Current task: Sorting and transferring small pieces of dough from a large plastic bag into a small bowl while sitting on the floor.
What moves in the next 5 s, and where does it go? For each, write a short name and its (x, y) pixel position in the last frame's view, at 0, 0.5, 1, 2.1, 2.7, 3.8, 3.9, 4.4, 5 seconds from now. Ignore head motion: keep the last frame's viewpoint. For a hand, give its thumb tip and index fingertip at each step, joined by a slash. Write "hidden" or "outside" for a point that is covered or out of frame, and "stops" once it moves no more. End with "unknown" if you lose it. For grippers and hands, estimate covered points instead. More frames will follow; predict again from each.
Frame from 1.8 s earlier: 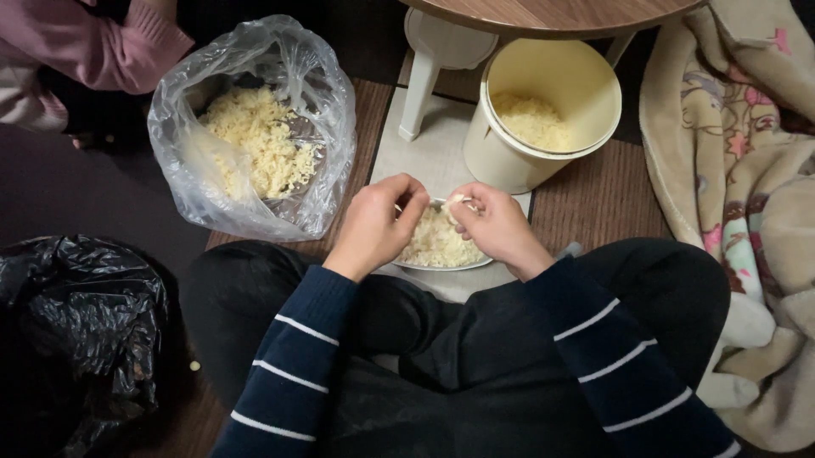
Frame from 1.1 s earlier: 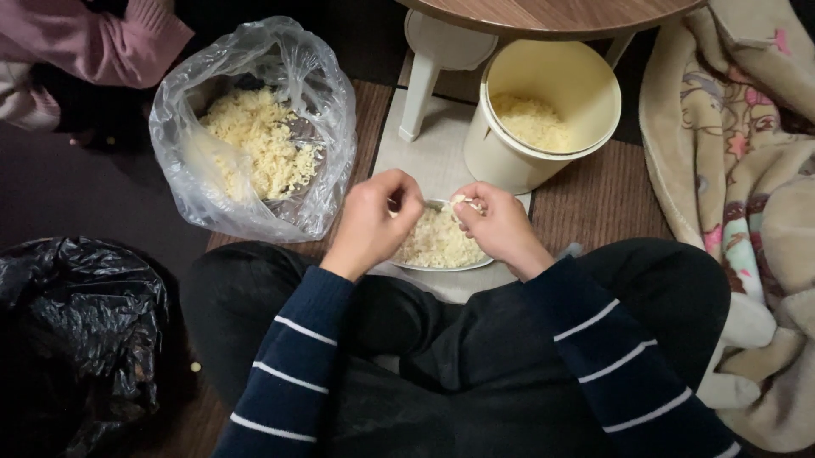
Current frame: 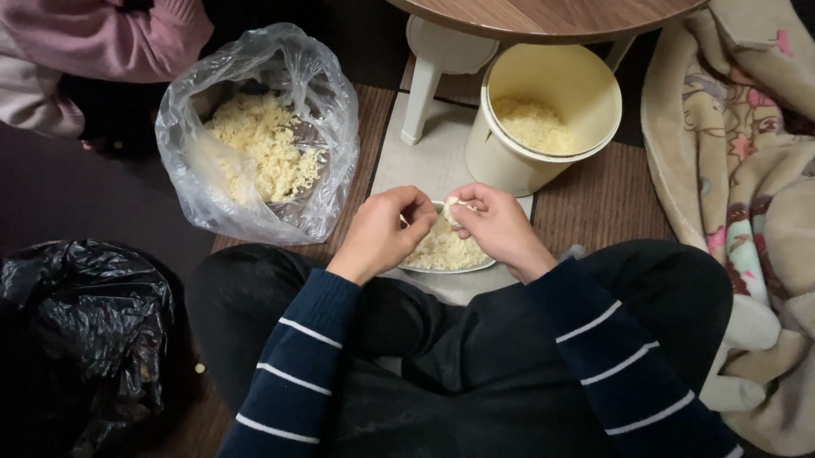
small lump of pale dough: (455, 209) (463, 202) (450, 206) (444, 212) (448, 212) (448, 214) (450, 215) (460, 223) (447, 227)
right hand: (456, 210)/(452, 199) (461, 208)/(460, 201) (451, 212)/(447, 210) (446, 217)/(443, 202) (454, 219)/(451, 196) (455, 213)/(448, 198) (453, 215)/(445, 198) (467, 209)/(450, 202) (454, 226)/(444, 210)

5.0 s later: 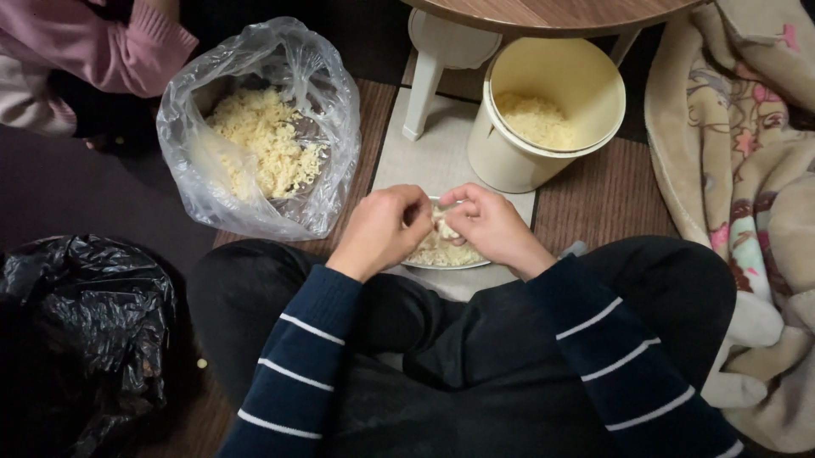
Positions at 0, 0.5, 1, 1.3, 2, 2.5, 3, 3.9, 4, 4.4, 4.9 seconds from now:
left hand: (428, 215)/(422, 220) (431, 224)/(428, 225) (432, 232)/(429, 227) (423, 214)/(418, 218) (423, 219)/(424, 222) (421, 215)/(418, 222) (423, 215)/(419, 221) (428, 233)/(425, 232) (428, 229)/(424, 231) (423, 227)/(419, 232) (414, 226)/(408, 234)
right hand: (453, 222)/(443, 205) (449, 223)/(441, 200) (457, 229)/(438, 195) (459, 225)/(446, 202) (456, 224)/(447, 205) (444, 218)/(442, 219) (438, 220)/(435, 215) (450, 235)/(437, 211) (447, 234)/(440, 214) stops

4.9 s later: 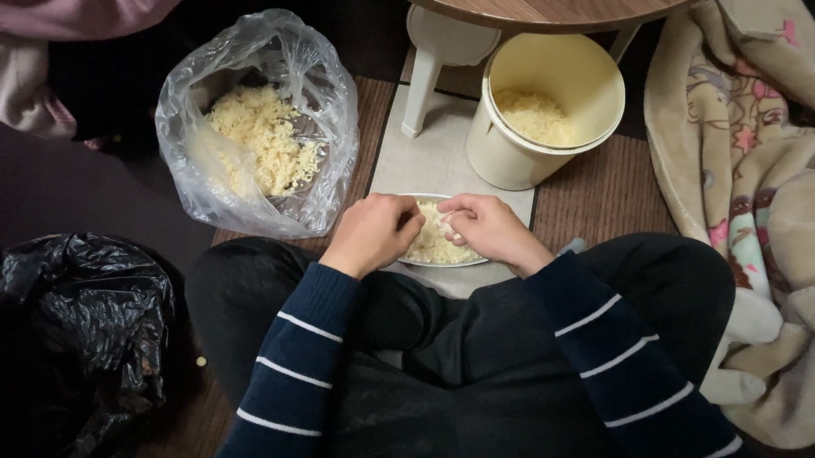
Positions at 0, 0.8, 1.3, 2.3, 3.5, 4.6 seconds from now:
left hand: (414, 220)/(409, 228) (428, 220)/(424, 222) (429, 218)/(426, 220) (417, 216)/(410, 216) (422, 206)/(417, 210) (431, 216)/(431, 215)

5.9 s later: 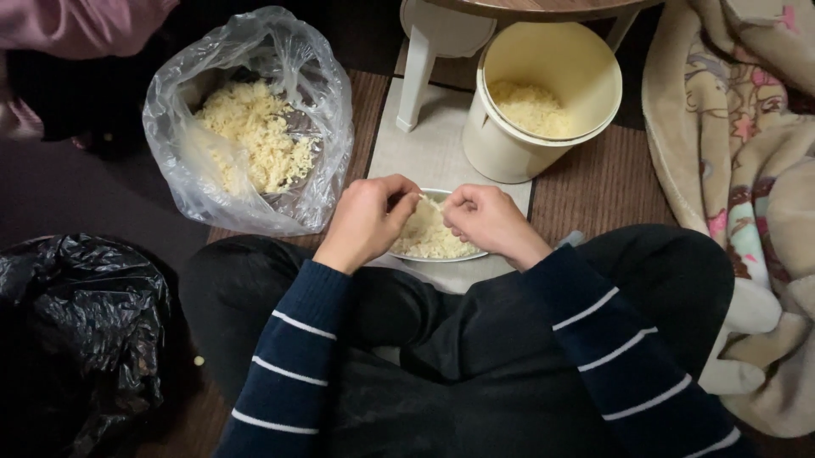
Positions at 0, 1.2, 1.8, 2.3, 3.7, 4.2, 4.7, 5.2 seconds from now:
left hand: (412, 202)/(415, 203) (427, 219)/(425, 218) (433, 218)/(431, 217) (429, 210)/(423, 212) (425, 210)/(427, 205) (417, 204)/(413, 211) stops
right hand: (450, 215)/(445, 216) (448, 214)/(441, 194) (455, 213)/(441, 195) (441, 213)/(437, 209) (440, 216)/(439, 217) (446, 215)/(444, 216) (438, 213)/(436, 211) (438, 207)/(435, 203)

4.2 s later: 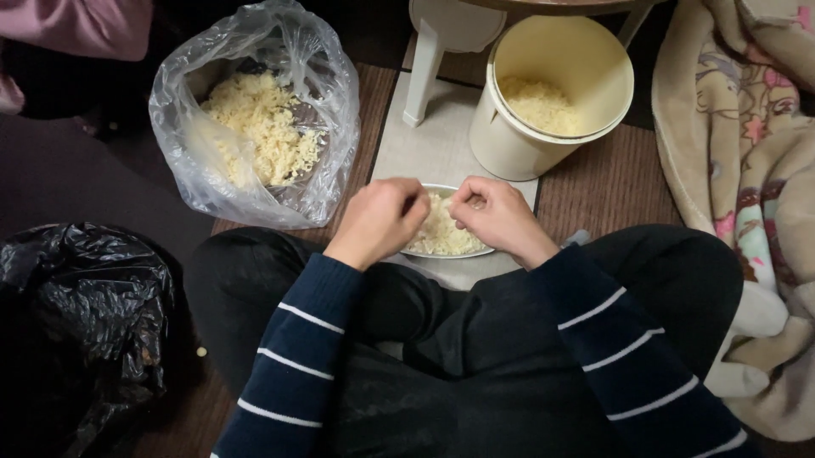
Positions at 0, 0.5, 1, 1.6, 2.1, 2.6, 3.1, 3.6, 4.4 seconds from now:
small lump of pale dough: (456, 204) (444, 201) (442, 199) (451, 200) (443, 201) (446, 207) (444, 199) (445, 200) (439, 193)
right hand: (452, 214)/(449, 215) (443, 211)/(442, 210) (444, 206)/(440, 202) (449, 207)/(445, 207) (444, 207)/(441, 207) (464, 202)/(438, 197) (454, 209)/(445, 198) (451, 208)/(451, 209) (446, 201)/(441, 199)

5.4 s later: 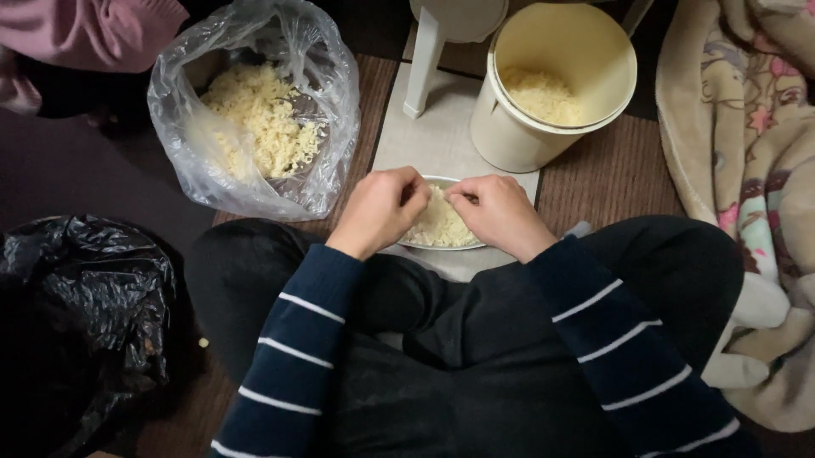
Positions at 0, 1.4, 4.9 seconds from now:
left hand: (421, 195)/(419, 200) (458, 254)/(455, 214) (687, 181)/(625, 222)
right hand: (456, 199)/(449, 201) (445, 222)/(439, 205) unknown

